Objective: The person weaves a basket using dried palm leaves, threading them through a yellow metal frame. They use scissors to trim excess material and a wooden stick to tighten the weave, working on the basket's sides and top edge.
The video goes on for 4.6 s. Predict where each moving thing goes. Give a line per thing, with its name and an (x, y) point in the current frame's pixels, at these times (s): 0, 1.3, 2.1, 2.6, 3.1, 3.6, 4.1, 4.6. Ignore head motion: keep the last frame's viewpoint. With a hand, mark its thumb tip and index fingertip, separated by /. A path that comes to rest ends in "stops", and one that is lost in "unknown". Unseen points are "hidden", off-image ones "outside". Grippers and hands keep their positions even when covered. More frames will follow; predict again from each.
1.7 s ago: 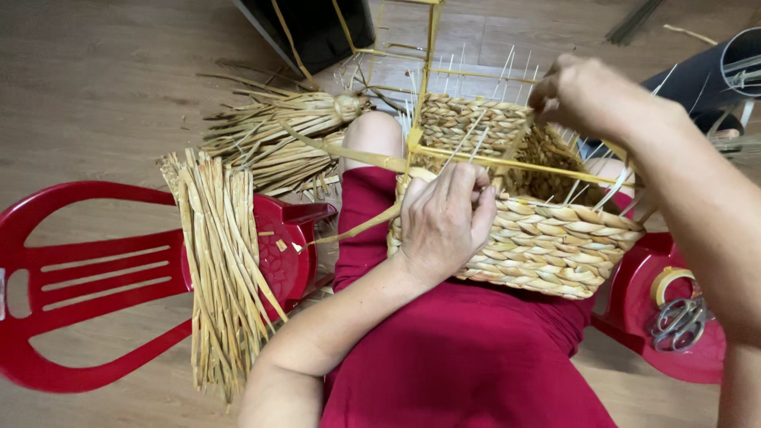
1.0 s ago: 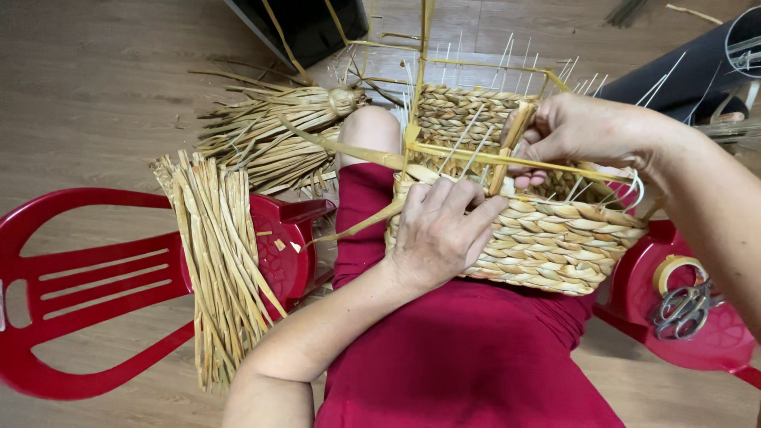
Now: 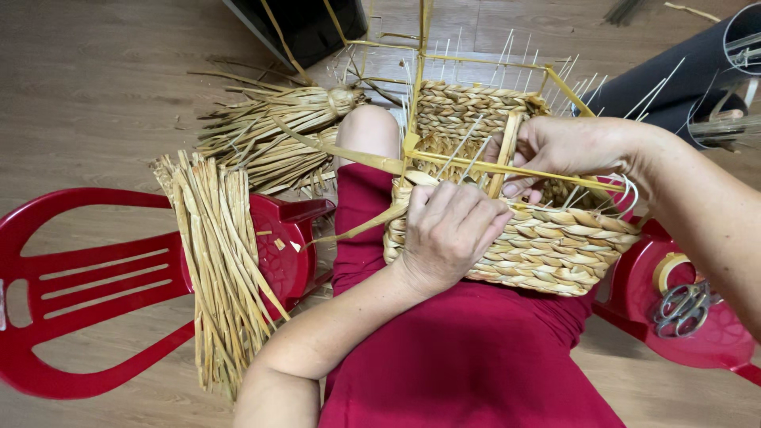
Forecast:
dried palm leaf weaving strand: (505, 149) (551, 300) (524, 107) (494, 131) (511, 160) (494, 181) (516, 145) (504, 155)
left hand: (508, 212)/(500, 207) (485, 204)/(493, 188) (501, 209)/(506, 181) (505, 206)/(487, 199) (500, 205)/(483, 201) (498, 207)/(481, 203) (498, 225)/(506, 204) (491, 233)/(500, 219)
right hand: (505, 195)/(486, 185) (615, 383)/(603, 362) (538, 86)/(521, 76) (502, 188)/(489, 186) (511, 115)/(509, 119) (501, 197)/(488, 190) (524, 150)/(508, 148) (515, 186)/(503, 187)

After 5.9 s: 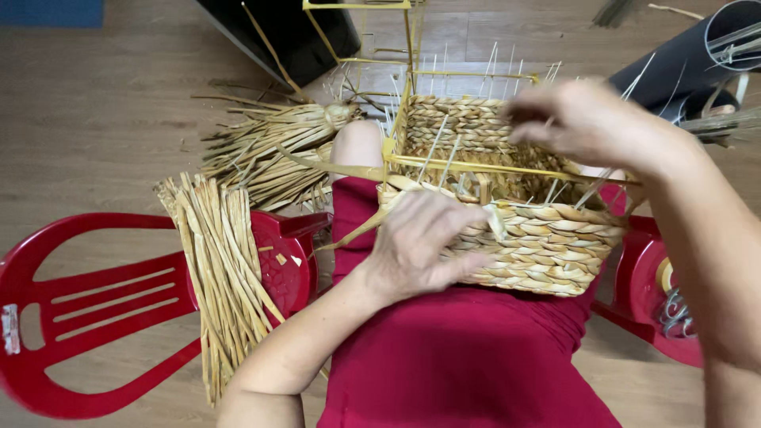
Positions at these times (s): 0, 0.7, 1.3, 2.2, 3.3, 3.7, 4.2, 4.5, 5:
dried palm leaf weaving strand: (492, 216) (548, 278) (563, 107) (499, 164) (500, 159) (505, 161) (503, 165) (500, 164) (499, 234)
left hand: (488, 258)/(479, 217) (476, 207)/(481, 195) (478, 214)/(502, 190) (484, 203)/(481, 190) (478, 225)/(483, 216) (476, 229)/(481, 222) (487, 227)/(481, 216) (493, 219)/(484, 214) (473, 216)/(489, 189)
right hand: (504, 137)/(495, 112) (604, 341)/(597, 322) (626, 63)/(617, 52) (504, 151)/(496, 153) (492, 171)/(481, 174) (494, 195)/(486, 193) (499, 199)/(497, 201) (500, 192)/(495, 199) (564, 199)/(556, 167)

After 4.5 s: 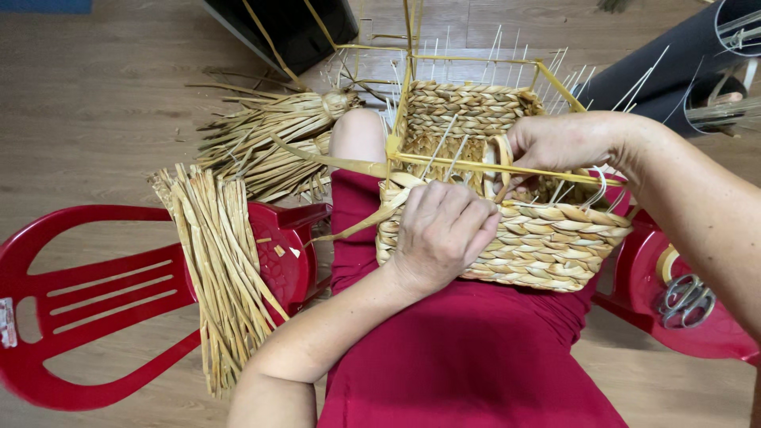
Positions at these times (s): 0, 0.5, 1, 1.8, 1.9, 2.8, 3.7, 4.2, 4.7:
dried palm leaf weaving strand: (503, 160) (502, 232) (549, 266) (559, 141) (560, 151) (523, 160) (504, 152) (506, 170) (505, 175)
left hand: (495, 216)/(486, 212) (475, 213)/(493, 186) (472, 203)/(501, 178) (479, 217)/(504, 188) (489, 220)/(508, 189) (480, 211)/(503, 189) (479, 218)/(508, 197) (481, 217)/(508, 208) (505, 226)/(509, 202)
right hand: (502, 189)/(497, 196) (569, 197)/(561, 164) (581, 301)/(582, 287) (585, 87)/(564, 63) (548, 121)/(526, 104) (543, 140)/(526, 100) (505, 155)/(498, 163) (507, 197)/(501, 192) (507, 199)/(490, 190)

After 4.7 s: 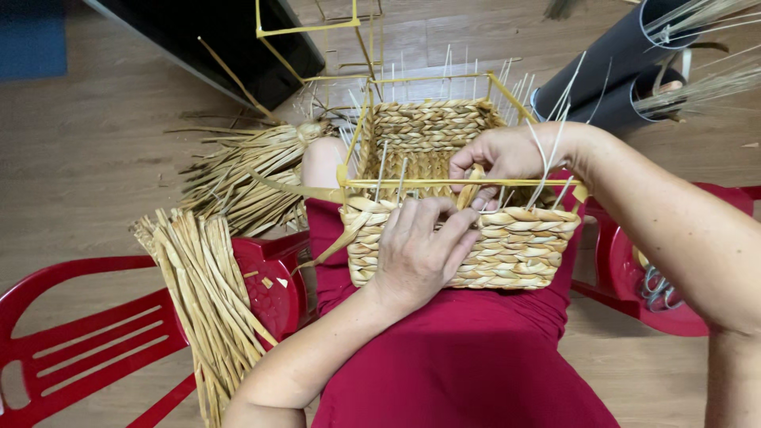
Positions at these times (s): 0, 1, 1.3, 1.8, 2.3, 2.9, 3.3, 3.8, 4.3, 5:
dried palm leaf weaving strand: (471, 184) (480, 247) (491, 263) (496, 178) (467, 179) (467, 180) (465, 149) (468, 140) (469, 181) (478, 186)
left hand: (471, 234)/(470, 211) (457, 204)/(453, 186) (465, 214)/(466, 201) (453, 231)/(471, 207) (472, 213)/(460, 188) (469, 206)/(452, 201) (467, 200)/(460, 202) (467, 194)/(457, 202) (462, 240)/(474, 216) (465, 243)/(480, 215)
right hand: (475, 207)/(460, 200) (483, 251)/(476, 241) (508, 286)/(503, 275) (514, 157)/(519, 152) (480, 188)/(453, 178) (471, 169)/(477, 176) (461, 152)/(457, 157) (486, 138)/(462, 113) (477, 169)/(461, 172) (481, 195)/(470, 194)

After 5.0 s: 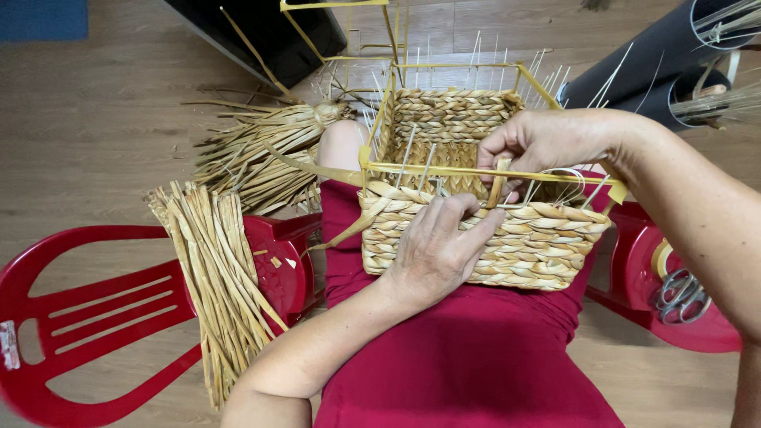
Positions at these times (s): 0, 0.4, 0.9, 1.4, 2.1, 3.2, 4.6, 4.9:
dried palm leaf weaving strand: (498, 181) (500, 180) (500, 210) (498, 216) (496, 185) (509, 163) (508, 187) (510, 188)
left hand: (482, 238)/(500, 210) (485, 235)/(495, 215) (506, 241)/(498, 234) (473, 215)/(479, 193) (474, 218)/(491, 186) (503, 180)/(495, 206) (510, 209)/(495, 199) (510, 209)/(498, 195)
right hand: (501, 190)/(489, 189) (506, 201)/(488, 199) (604, 82)/(589, 70) (515, 241)/(506, 223) (513, 157)/(507, 139) (520, 156)/(495, 138) (521, 193)/(515, 189) (521, 196)/(515, 195)

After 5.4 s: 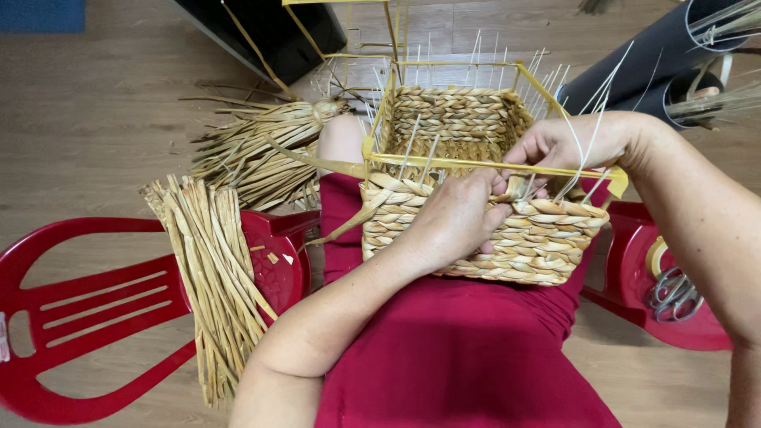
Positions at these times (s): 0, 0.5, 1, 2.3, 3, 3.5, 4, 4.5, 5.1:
dried palm leaf weaving strand: (514, 187) (507, 190) (509, 215) (510, 202) hidden hidden hidden hidden hidden
left hand: (508, 210)/(497, 197) (504, 183)/(492, 204) (503, 178)/(491, 203) (504, 203)/(515, 188) (506, 191)/(526, 188) (508, 204)/(523, 188) (478, 199)/(498, 179) (516, 209)/(498, 200) (499, 180)/(493, 178)
right hand: (528, 195)/(499, 190) (576, 123)/(577, 107) (512, 243)/(516, 231) (581, 197)/(580, 182) (537, 195)/(554, 176) (539, 216)/(544, 202) (505, 233)/(516, 221) (495, 232)/(502, 228) (549, 194)/(543, 174)

